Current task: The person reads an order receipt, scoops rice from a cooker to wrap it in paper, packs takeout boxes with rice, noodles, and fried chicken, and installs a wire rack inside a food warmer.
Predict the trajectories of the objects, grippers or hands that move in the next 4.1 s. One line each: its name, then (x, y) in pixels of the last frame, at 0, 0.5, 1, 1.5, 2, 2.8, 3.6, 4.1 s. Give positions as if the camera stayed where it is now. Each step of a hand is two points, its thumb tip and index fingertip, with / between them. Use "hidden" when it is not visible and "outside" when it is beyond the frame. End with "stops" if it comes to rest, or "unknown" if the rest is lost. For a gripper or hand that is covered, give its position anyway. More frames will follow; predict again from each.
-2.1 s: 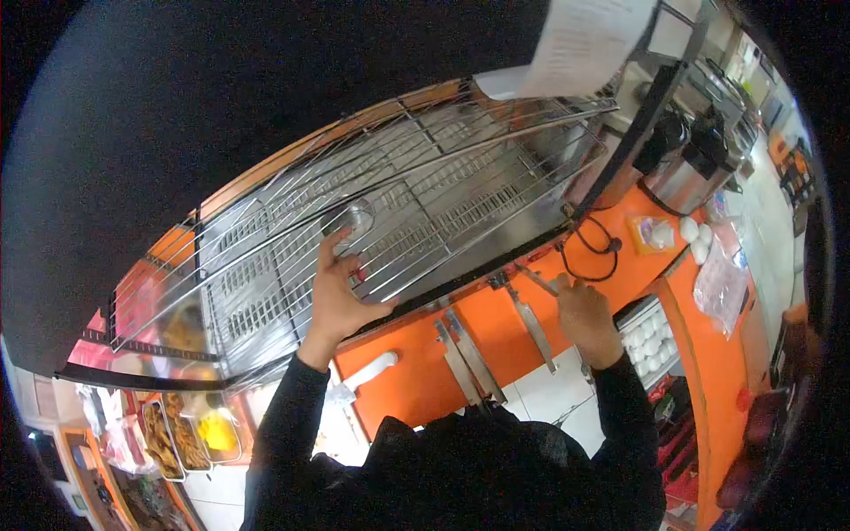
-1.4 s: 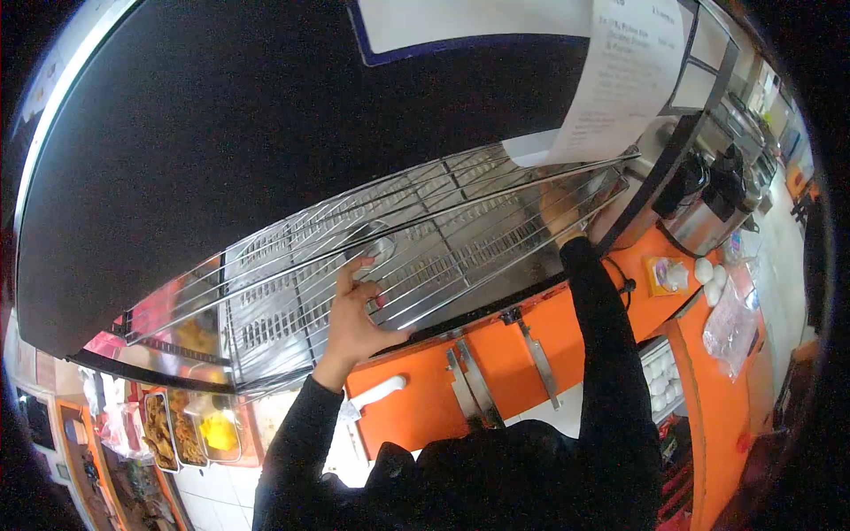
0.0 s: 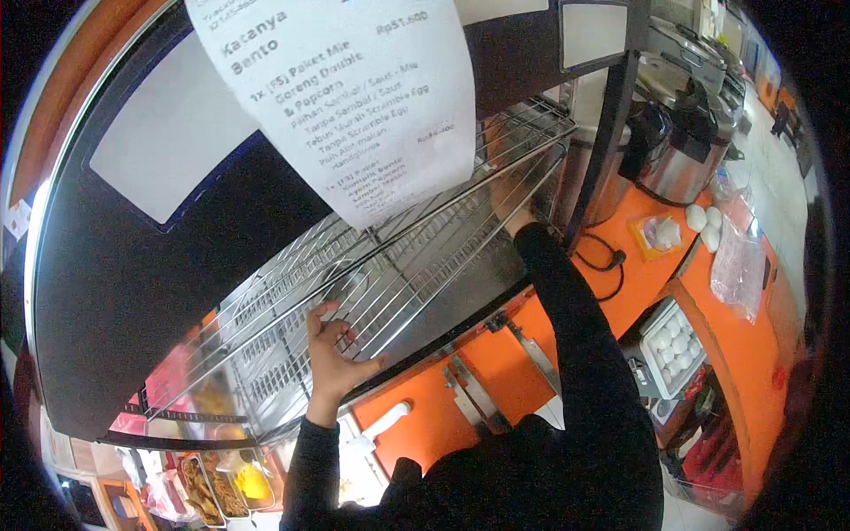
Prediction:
chrome wire rack: (369, 285) (364, 282) (368, 312) (354, 321) (345, 321) (317, 326) (307, 346) (288, 346)
left hand: (377, 354)/(349, 341) (379, 356)/(354, 345) (320, 426)/(301, 429) (289, 426)/(286, 413) (285, 419)/(266, 405) (269, 409)/(243, 389) (283, 404)/(274, 389) (477, 414)/(472, 415)
right hand: (491, 173)/(497, 158) (475, 263)/(470, 221) (452, 307)/(475, 272) (457, 316)/(480, 279) (456, 314)/(480, 280) (453, 307)/(477, 276) (310, 397)/(315, 362) (298, 383)/(314, 364)

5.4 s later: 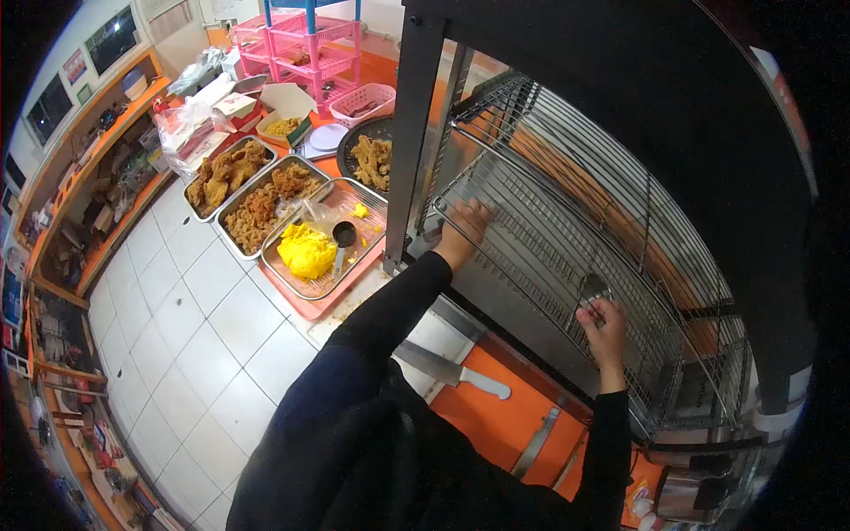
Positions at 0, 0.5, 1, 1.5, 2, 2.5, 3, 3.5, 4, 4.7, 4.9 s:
chrome wire rack: (551, 265) (552, 262) (557, 257) (560, 253) (561, 257) (572, 283) (645, 249) stops
left hand: (476, 221)/(479, 210) (478, 204)/(479, 199) (468, 191)/(467, 187) (472, 200)/(471, 184) (473, 364)/(476, 328) (449, 391)/(457, 354) (504, 474)/(495, 462) outside outside outside outside
right hand: (578, 312)/(590, 312) (576, 313)/(591, 313) (574, 314)/(590, 311) (569, 314)/(586, 314) (549, 312)/(565, 317) (553, 309)/(565, 307) (511, 500)/(516, 502) outside outside outside outside

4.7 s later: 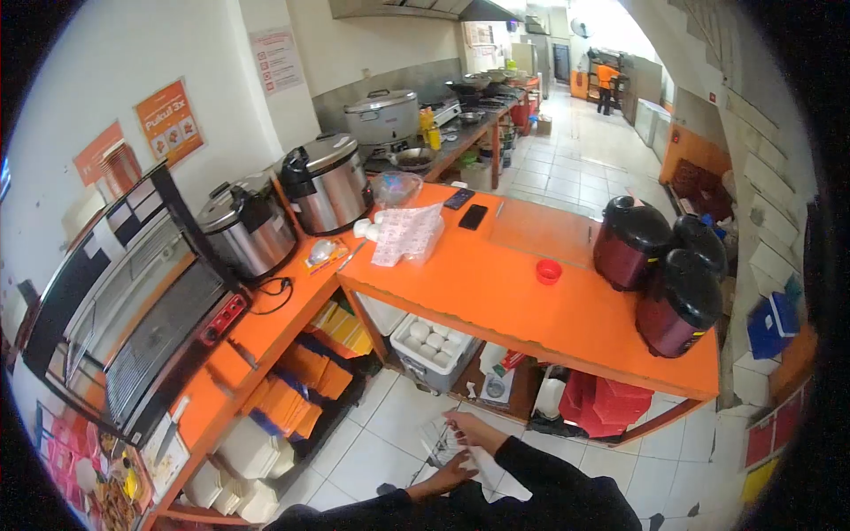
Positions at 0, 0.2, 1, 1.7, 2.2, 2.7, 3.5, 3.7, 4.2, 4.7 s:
chrome wire rack: (449, 445) (373, 452) (229, 527) (134, 408) (130, 366) (129, 370) (121, 369) (119, 365) (121, 354) (120, 328)
left hand: (471, 479)/(466, 453) (412, 464)/(395, 456) outside (114, 442)/(102, 432) (155, 448)/(145, 426) (148, 439)/(136, 413) (145, 437)/(134, 409) (149, 434)/(138, 407) (141, 426)/(133, 402) (130, 395)/(123, 372)
right hand: (445, 414)/(450, 426) (390, 435)/(391, 425) (381, 475)/(370, 465) (211, 407)/(194, 365) (184, 352)/(172, 326) (188, 327)/(176, 315) (179, 319)/(169, 307) (167, 319)/(157, 304) (172, 324)/(164, 309) (163, 297)/(160, 285)

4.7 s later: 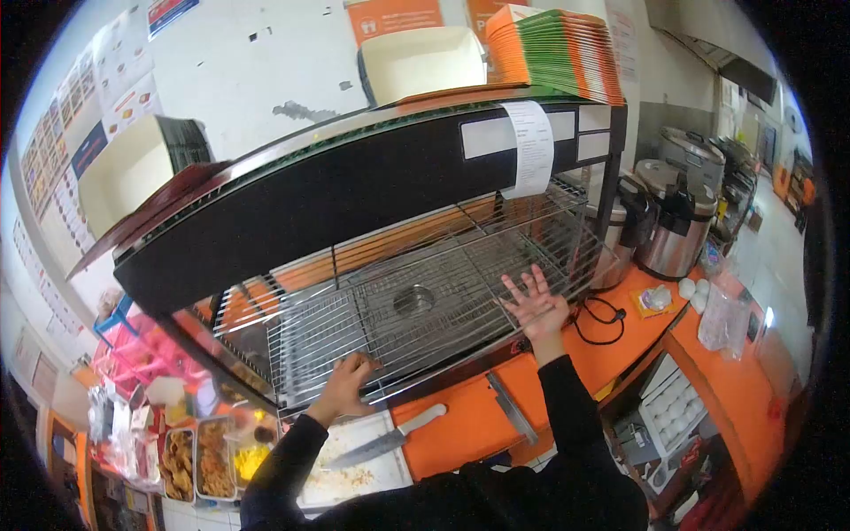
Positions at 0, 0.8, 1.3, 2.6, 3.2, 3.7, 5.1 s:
chrome wire rack: (432, 305) (427, 283) (432, 273) (439, 274) (441, 273) (448, 272) (446, 265)
left hand: (373, 406)/(379, 367) (435, 312)/(417, 303) stops
right hand: (549, 293)/(534, 266) (502, 244)/(492, 230) (557, 386)/(565, 380) (544, 230)/(548, 226) (543, 229)/(548, 222) (541, 217)/(544, 207) (539, 219)/(542, 207)

